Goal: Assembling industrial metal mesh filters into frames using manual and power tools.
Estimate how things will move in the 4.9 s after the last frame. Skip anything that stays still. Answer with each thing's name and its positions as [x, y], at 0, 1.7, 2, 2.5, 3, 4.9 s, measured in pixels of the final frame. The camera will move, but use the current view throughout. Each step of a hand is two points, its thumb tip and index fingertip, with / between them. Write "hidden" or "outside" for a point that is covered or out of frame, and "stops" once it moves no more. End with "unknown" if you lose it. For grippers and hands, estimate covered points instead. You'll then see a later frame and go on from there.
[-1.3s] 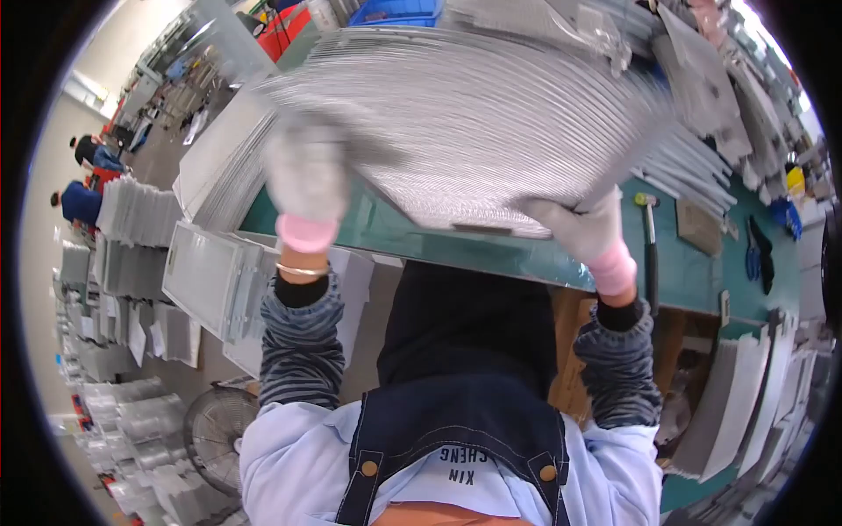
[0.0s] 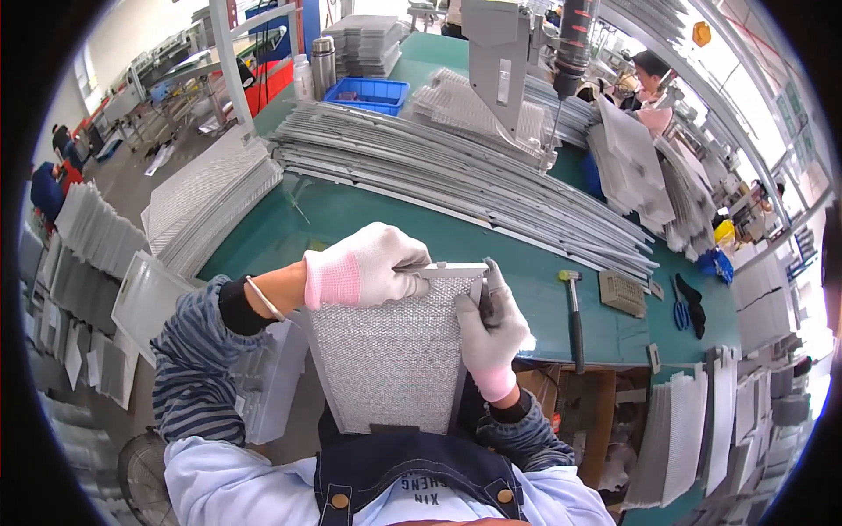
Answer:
framed metal mesh filter: [392, 352] [438, 211] [414, 236] [373, 285] [387, 212] [366, 236]
left hand: [425, 294]/[419, 277] [345, 251]/[343, 223] [450, 271]/[450, 229] [449, 348]/[446, 321] [489, 285]/[489, 248] [468, 300]/[456, 274]
right hand: [462, 301]/[491, 259] [611, 210]/[597, 212] [502, 289]/[504, 300] [462, 350]/[468, 332] [571, 289]/[576, 288] unknown

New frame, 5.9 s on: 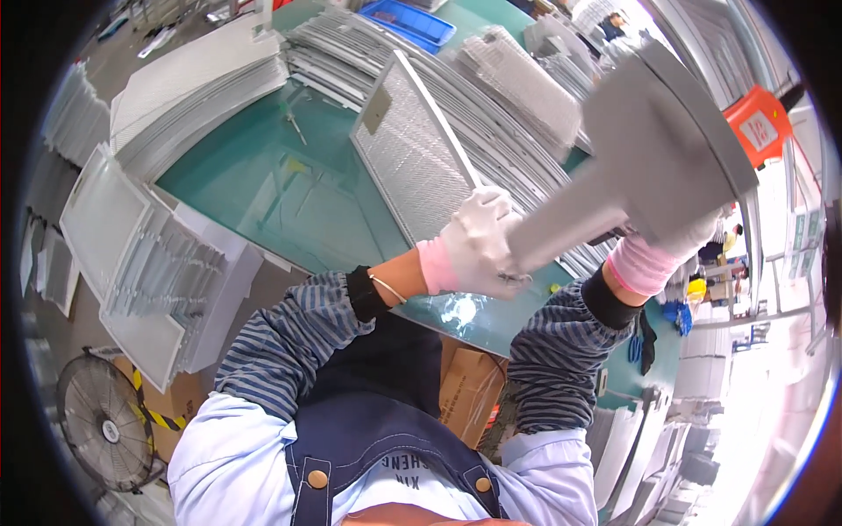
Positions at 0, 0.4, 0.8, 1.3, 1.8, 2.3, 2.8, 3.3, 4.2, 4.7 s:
framed metal mesh filter: [416, 158] [423, 160] [406, 159] [344, 149] [394, 262] [412, 274] [412, 274] [412, 274] [397, 277] [391, 272]
orange power screwdriver with gray feeder: [678, 151] [662, 247] [666, 203] [654, 110] stops
orange plastic scraper: hidden hidden hidden hidden hidden [468, 177] [472, 179] [441, 176] [480, 271] [389, 214]
long aluminum frame strip: hidden hidden hidden hidden [451, 179] [478, 175] [501, 180] [497, 185] [489, 189] hidden
left hand: [517, 272]/[526, 256] [507, 289]/[508, 264] [497, 277]/[493, 247] [287, 113]/[299, 103] [393, 330]/[410, 313] [473, 200]/[473, 194] [464, 190]/[468, 185] [429, 182]/[430, 169] [467, 267]/[467, 263] [382, 206]/[384, 208]
right hand: [701, 180]/[697, 135] [459, 89]/[488, 34] [598, 69]/[611, 22] [731, 184]/[729, 166] [509, 228]/[519, 206] [508, 192]/[512, 184] [502, 186]/[504, 184] [524, 213]/[527, 204] [475, 287]/[491, 277] [480, 292]/[489, 272]

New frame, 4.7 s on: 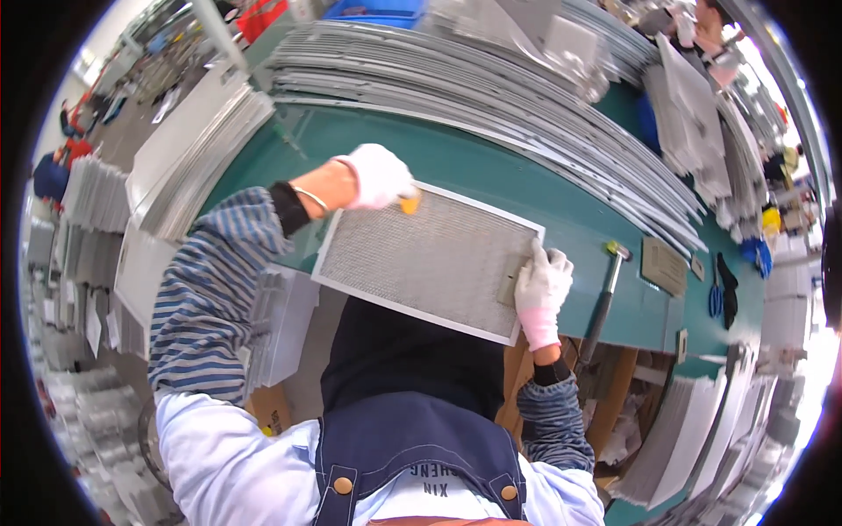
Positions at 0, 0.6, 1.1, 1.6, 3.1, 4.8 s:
framed metal mesh filter: [432, 260] [437, 254] [511, 159] [566, 196] [358, 199] [146, 276]
orange plastic scraper: [408, 203] [277, 157] stops
left hand: [399, 196]/[404, 197] [379, 253]/[392, 206] [396, 235]/[405, 207] [423, 250]/[426, 212] [347, 231]/[375, 221] [211, 114]/[196, 86]
right hand: [531, 265]/[537, 241] [535, 262]/[540, 244] [573, 261]/[552, 259] [553, 264]/[532, 243] [420, 325]/[407, 290] [519, 237]/[513, 222]

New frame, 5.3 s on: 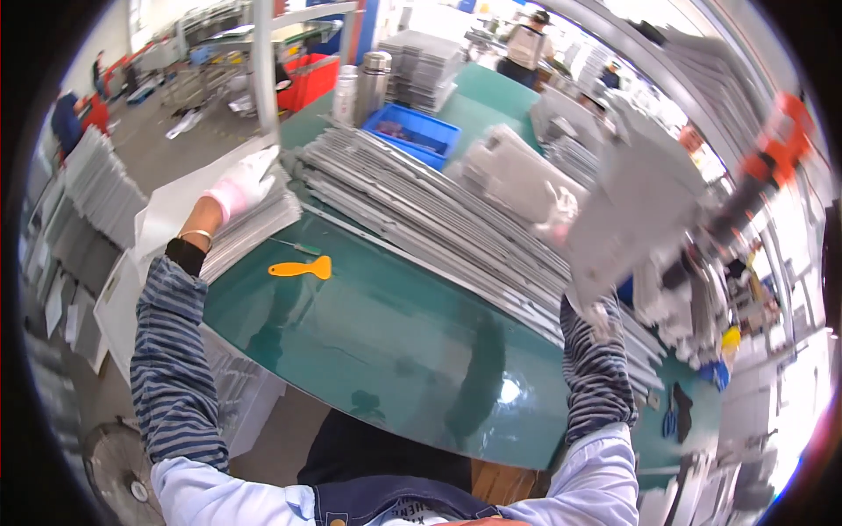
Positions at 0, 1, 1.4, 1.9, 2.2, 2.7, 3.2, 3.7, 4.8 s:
notched metal mesh sheet: [204, 197] [419, 400] [436, 412] [444, 416] [414, 387] [422, 387] [415, 394] [428, 407] [416, 482]
notched metal mesh sheet: [520, 178] [710, 359] [443, 428] [447, 422] [427, 398] [435, 401] [428, 407] hidden hidden
notched metal mesh sheet: hidden hidden hidden hidden outside outside [724, 515] [425, 414] [419, 500]
left hand: [269, 177]/[274, 148] [356, 291]/[382, 265] [422, 278]/[457, 297] [424, 288]/[453, 303] [397, 276]/[418, 286] [404, 270]/[430, 288] [390, 276]/[417, 287] [402, 275]/[445, 298] [414, 410]/[444, 392]
right hand: [539, 231]/[549, 188] [758, 375]/[772, 360] [490, 419]/[495, 395] [486, 409]/[490, 388] [526, 437]/[531, 421] outside outside [481, 411]/[485, 400] [493, 451]/[490, 431]

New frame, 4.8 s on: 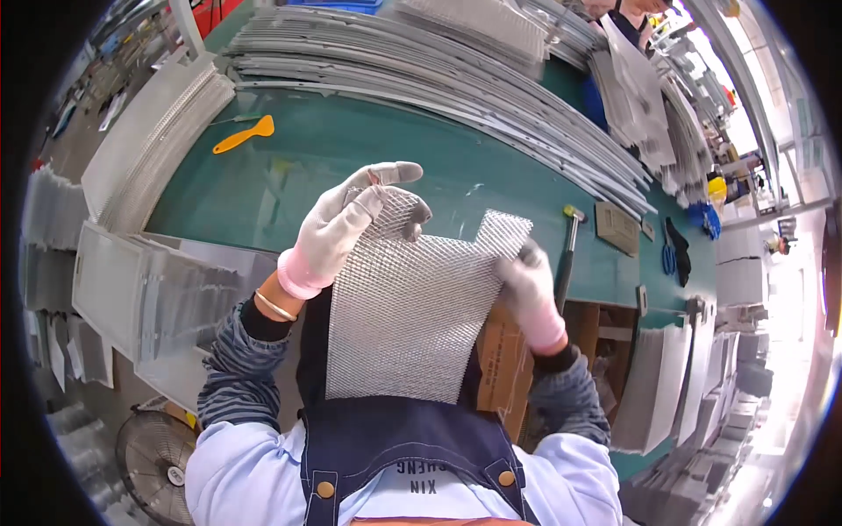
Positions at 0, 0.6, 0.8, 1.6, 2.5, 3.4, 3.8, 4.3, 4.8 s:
notched metal mesh sheet: [410, 309] [422, 297] [425, 292] [403, 297] [407, 285] [405, 287] [412, 277] [394, 278] [427, 287]
olive-gray latch plate: hidden [628, 225] [615, 229] [443, 169] [439, 192] [435, 203] [437, 196] [432, 200] [487, 218]
long aluminum frame strip: hidden hidden hidden hidden hidden hidden hidden [436, 92] [405, 167]
left hand: [380, 192]/[416, 178] [435, 238]/[432, 232] [442, 232]/[436, 227] [429, 235]/[463, 210] [402, 204]/[401, 200] [417, 194]/[423, 186] [381, 162]/[387, 147] [378, 189]/[389, 180] [402, 208]/[415, 181]
right hand: [493, 260]/[484, 237] [560, 219]/[568, 213] [618, 226]/[628, 216] [454, 183]/[448, 168] [447, 206]/[435, 189] [436, 234]/[430, 225] [435, 218]/[425, 203] [580, 152]/[581, 148] [549, 205]/[537, 189]

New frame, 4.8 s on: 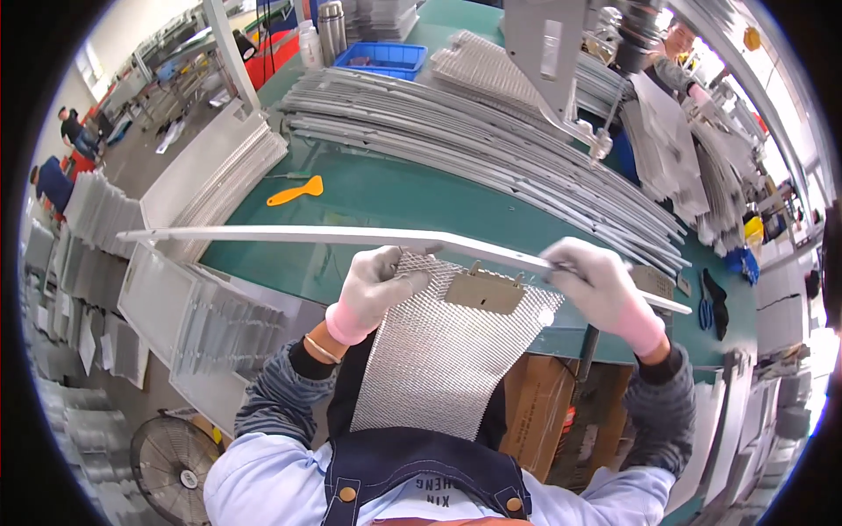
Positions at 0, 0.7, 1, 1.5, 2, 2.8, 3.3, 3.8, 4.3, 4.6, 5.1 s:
notched metal mesh sheet: [441, 348] [415, 360] [423, 363] [443, 363] [463, 351] [443, 344] [392, 160] [335, 110] [407, 367] [405, 391] [404, 388]
olive-gray latch plate: [484, 292] [459, 301] [445, 310] [503, 298] [533, 279] [472, 258] [374, 7] [187, 15] [313, 329] [304, 374] hidden
long aluminum frame strip: [428, 239] [406, 263] [412, 269] [416, 236] [471, 210] [433, 221] outside [142, 75] [290, 360] [290, 393] [293, 384]
left hand: [422, 277]/[435, 253] [390, 281]/[400, 228] [363, 264]/[380, 232] [378, 299]/[363, 259] [414, 353]/[411, 350] [387, 300]/[393, 304] [269, 117]/[296, 109] [217, 148]/[247, 122] [324, 437]/[327, 426] [438, 347]/[425, 334] [452, 355]/[445, 327]
right hand: [559, 275]/[549, 260] [517, 303]/[496, 281] [543, 327]/[519, 292] [500, 290]/[485, 256] [530, 260]/[524, 237] [523, 294]/[523, 292] [472, 287]/[472, 283] [552, 144]/[534, 123] [499, 347]/[484, 340] [476, 356]/[471, 344] [502, 359]/[492, 338]

